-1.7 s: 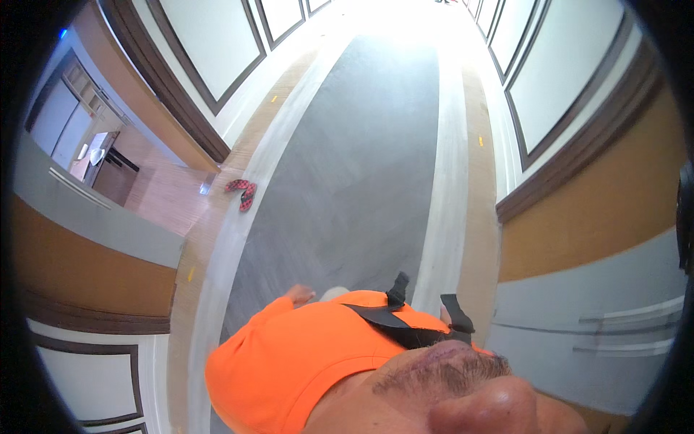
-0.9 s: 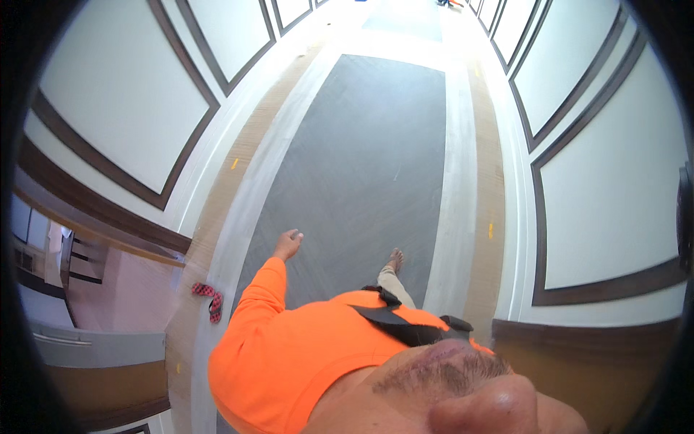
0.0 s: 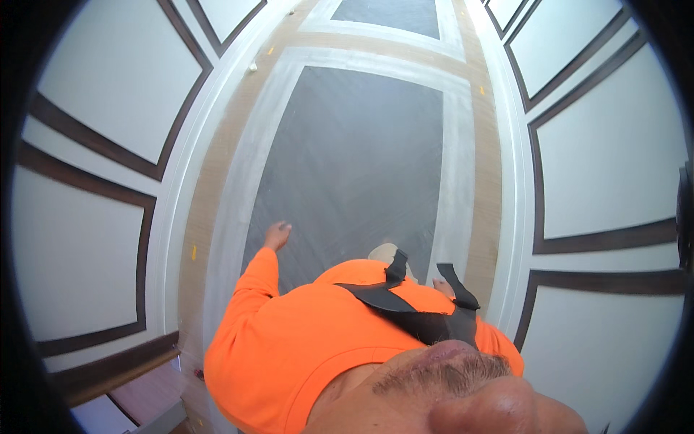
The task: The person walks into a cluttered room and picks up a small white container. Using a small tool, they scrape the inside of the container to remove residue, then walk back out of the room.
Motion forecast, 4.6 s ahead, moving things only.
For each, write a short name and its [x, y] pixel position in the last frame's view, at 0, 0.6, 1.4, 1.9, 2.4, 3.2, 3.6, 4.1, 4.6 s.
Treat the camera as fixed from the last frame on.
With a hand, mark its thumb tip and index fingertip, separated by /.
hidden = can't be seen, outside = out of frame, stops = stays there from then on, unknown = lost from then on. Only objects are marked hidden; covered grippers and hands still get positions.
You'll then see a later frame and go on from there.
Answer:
left hand: [290, 224]/[284, 220] [311, 152]/[307, 161] [323, 17]/[319, 22] [324, 19]/[321, 24] outside outside outside outside outside
right hand: [429, 277]/[432, 283] [431, 105]/[436, 114] [408, 51]/[413, 58] outside outside outside outside outside outside

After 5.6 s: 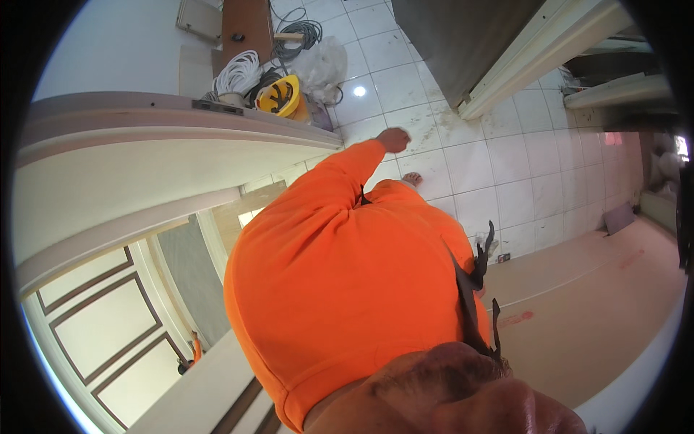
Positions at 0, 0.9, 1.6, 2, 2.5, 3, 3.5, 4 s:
left hand: [405, 141]/[405, 141] [493, 140]/[491, 138] [552, 78]/[549, 80] [544, 80]/[539, 82] [523, 2]/[517, 7] [539, 17]/[536, 23] [530, 0]/[527, 5] outside
right hand: [480, 272]/[479, 272] [592, 203]/[590, 206] [605, 164]/[602, 169] [604, 107]/[603, 112] [600, 54]/[602, 57] [591, 34]/[595, 41] [578, 4]/[581, 8] [576, 1]/[580, 4]

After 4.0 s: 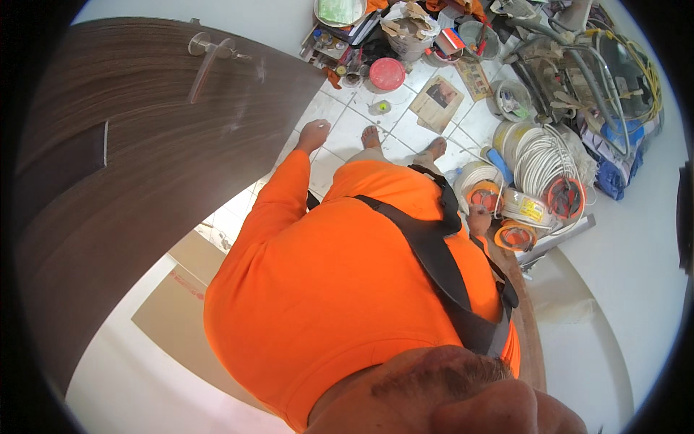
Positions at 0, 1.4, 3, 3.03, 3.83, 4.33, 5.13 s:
small white plastic container: [339, 11] [339, 11] [357, 30] [361, 34] [425, 82] [530, 87] [492, 117]
green plastic scraper: [338, 9] [338, 9] [356, 29] [360, 32] [426, 76] [521, 84] [494, 109]
left hand: [328, 125]/[328, 126] [336, 67]/[337, 72] [351, 63]/[350, 58] [356, 67]/[356, 62] [405, 107]/[407, 106] [482, 98]/[477, 91] [454, 117]/[452, 110]
right hand: [472, 204]/[475, 210] [477, 182]/[477, 189] [471, 173]/[473, 177] [473, 171]/[474, 175] [496, 178]/[497, 183] [538, 93]/[548, 71] [521, 125]/[520, 125]

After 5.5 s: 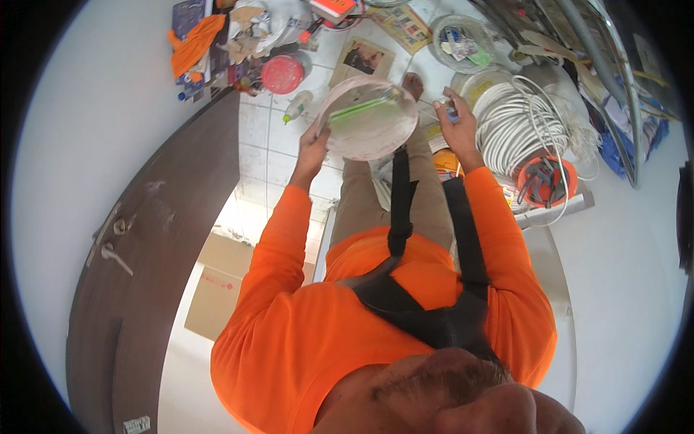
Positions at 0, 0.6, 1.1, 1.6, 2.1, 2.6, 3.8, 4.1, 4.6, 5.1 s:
small white plastic container: [367, 118] [369, 89] [370, 121] [356, 90] [310, 91] [360, 100] [375, 102] [375, 105] [371, 89] [322, 147]
green plastic scraper: [360, 110] [382, 123] [371, 125] [367, 140] [428, 104] hidden [481, 61] [481, 59] [432, 72] [260, 148]
metal putty knife: hidden [360, 84] [357, 79] [354, 74] [304, 82] [358, 81] [374, 92] [375, 94] [368, 74] [317, 130]
left hand: [328, 128]/[329, 114] [329, 99]/[331, 88] [332, 115]/[331, 99] [322, 109]/[326, 103] [296, 121]/[309, 113] [334, 109]/[347, 104] [348, 105]/[351, 103] [347, 106]/[349, 104] [338, 101]/[350, 97] [287, 166]/[294, 147]
right hand: [434, 107]/[444, 92] [420, 143]/[406, 128] [400, 135]/[396, 119] [404, 162]/[386, 150] [436, 113]/[440, 106] [394, 120]/[391, 104] [483, 62]/[494, 71] [483, 59]/[493, 67] [443, 88]/[447, 83] [379, 120]/[380, 101]

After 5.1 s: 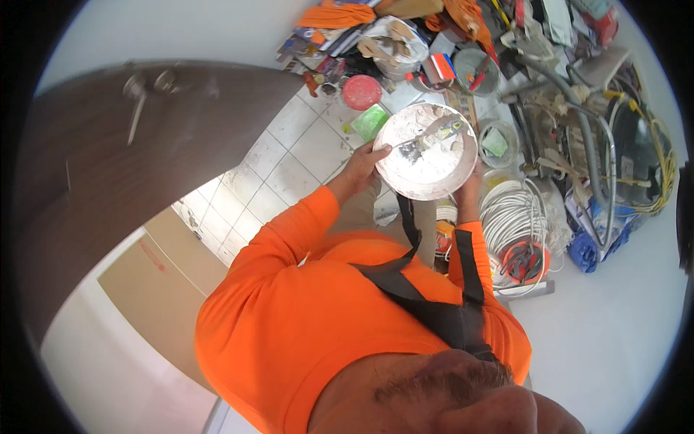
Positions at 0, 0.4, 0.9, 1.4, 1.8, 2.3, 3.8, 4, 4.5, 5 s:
small white plastic container: [425, 151] [351, 148] [292, 202] [253, 234] [236, 249] [213, 260] [225, 318] [232, 324] [253, 349] [300, 373]
green plastic scraper: [370, 122] [291, 147] [262, 238] [231, 253] [224, 271] [210, 285] [244, 335] [252, 338] [273, 359] [315, 377]
metal putty knife: [430, 137] [341, 142] [298, 209] [232, 242] [215, 248] [184, 250] [206, 321] [212, 320] [236, 349] [284, 380]
left hand: [390, 148]/[394, 140] [317, 159]/[323, 146] [274, 231]/[279, 216] [239, 248]/[242, 237] [226, 266]/[231, 257] [210, 278]/[215, 271] [234, 328]/[238, 324] [242, 333]/[244, 328] [264, 355]/[265, 351] [306, 377]/[309, 371]
right hand: [462, 157]/[465, 146] [362, 146]/[342, 131] [322, 217]/[308, 200] [243, 236]/[230, 235] [212, 247]/[211, 241] [179, 249]/[182, 243] [201, 322]/[202, 319] [209, 322]/[205, 316] [229, 351]/[230, 346] [278, 377]/[279, 374]

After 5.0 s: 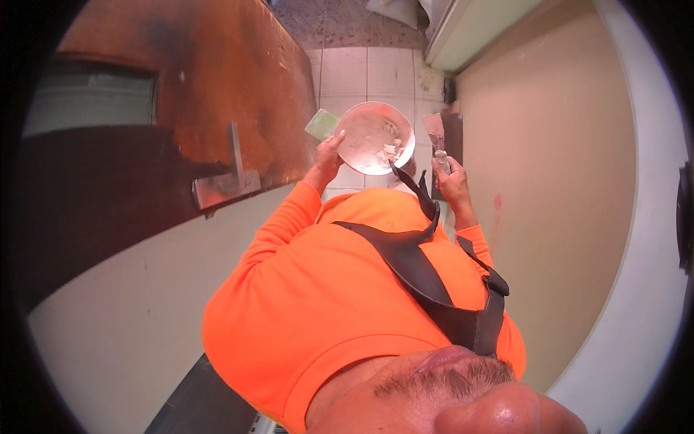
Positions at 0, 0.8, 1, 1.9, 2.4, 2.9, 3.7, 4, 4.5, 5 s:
small white plastic container: [374, 138] [369, 2] outside outside outside outside outside outside outside outside
green plastic scraper: [322, 125] outside outside outside outside outside outside outside outside outside
metal putty knife: [438, 143] outside outside outside outside outside outside outside outside outside
left hand: [342, 134]/[348, 134] [336, 1]/[341, 3] outside outside outside outside outside outside outside outside
right hand: [432, 168]/[434, 165] outside outside outside outside outside outside outside outside outside

